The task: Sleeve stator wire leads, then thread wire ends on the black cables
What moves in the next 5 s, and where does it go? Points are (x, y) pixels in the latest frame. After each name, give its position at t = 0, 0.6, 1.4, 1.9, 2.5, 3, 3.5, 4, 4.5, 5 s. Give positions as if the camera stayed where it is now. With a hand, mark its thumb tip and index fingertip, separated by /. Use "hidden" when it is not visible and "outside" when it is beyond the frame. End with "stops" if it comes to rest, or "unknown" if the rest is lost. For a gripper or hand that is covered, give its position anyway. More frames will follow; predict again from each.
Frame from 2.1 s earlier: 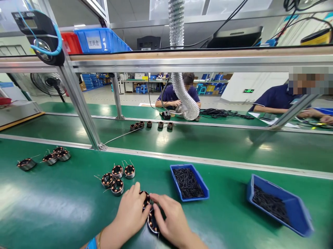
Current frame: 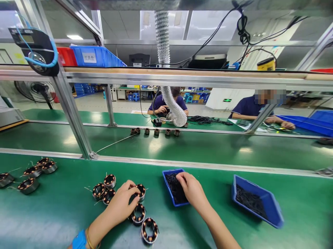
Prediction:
copper-wound stator: (139, 192) (137, 193) (136, 194) (135, 192) (136, 187) (145, 177) stops
copper-wound stator: (109, 197) (109, 197) (109, 197) (109, 197) (109, 197) (110, 199) (127, 196) (127, 198) stops
left hand: (137, 196)/(141, 196) (135, 197)/(137, 199) (135, 199)/(137, 200) (135, 194)/(135, 197) (136, 188)/(137, 193) (107, 203)/(114, 198) (126, 202)/(129, 188) (129, 203)/(128, 192) stops
right hand: (178, 175)/(176, 180) (148, 186)/(148, 192) (146, 192)/(143, 193) (148, 193)/(142, 189) (144, 191)/(137, 189) (150, 192)/(146, 185) (139, 189)/(135, 186) (140, 187)/(137, 188) (137, 190)/(134, 192) (137, 195)/(131, 196)

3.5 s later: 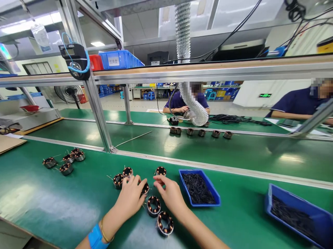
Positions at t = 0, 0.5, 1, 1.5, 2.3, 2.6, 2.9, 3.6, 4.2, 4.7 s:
copper-wound stator: (144, 187) (144, 189) (144, 189) (144, 190) (152, 179) hidden hidden hidden hidden hidden
copper-wound stator: (127, 173) (127, 173) (127, 173) (127, 173) (133, 186) (137, 194) (136, 195) (136, 196) (136, 196) (136, 191)
left hand: (143, 193)/(146, 180) (146, 194)/(145, 184) (145, 196)/(145, 184) (145, 195)/(145, 183) (128, 189)/(133, 187) (133, 201)/(137, 197) (135, 200)/(136, 200) (133, 201)/(135, 201) (134, 202)/(136, 201) (133, 196)/(136, 195)
right hand: (156, 182)/(152, 180) (157, 181)/(154, 182) (154, 183)/(150, 185) (154, 187)/(148, 188) (157, 179)/(154, 179) (143, 180)/(140, 181) (142, 179)/(139, 180) (140, 179)/(138, 180) (138, 184)/(136, 184) (147, 182)/(142, 177)

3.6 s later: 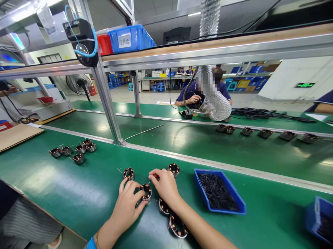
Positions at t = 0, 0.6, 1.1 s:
right hand: (151, 176)/(148, 177) (149, 180)/(146, 180) (159, 180)/(154, 175)

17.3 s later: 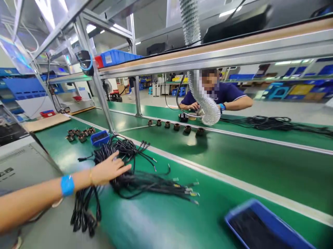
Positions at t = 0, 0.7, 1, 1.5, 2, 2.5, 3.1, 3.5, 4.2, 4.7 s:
blue bin of black sleeves: (265, 230) (265, 230) (265, 230) (246, 226) (228, 241) (222, 236) stops
small bunch of black cables: (153, 185) (153, 185) (161, 188) (175, 169) (219, 219) (213, 216) (217, 223) (212, 213) (210, 218) (208, 219)
left hand: (111, 177)/(129, 166) (165, 207)/(154, 181) (156, 202)/(162, 189) (177, 173)/(180, 166) (229, 225)/(228, 228) (221, 222)/(215, 214) (226, 213)/(226, 225) (219, 207)/(214, 220) (226, 229)/(216, 231) (221, 226)/(214, 233)

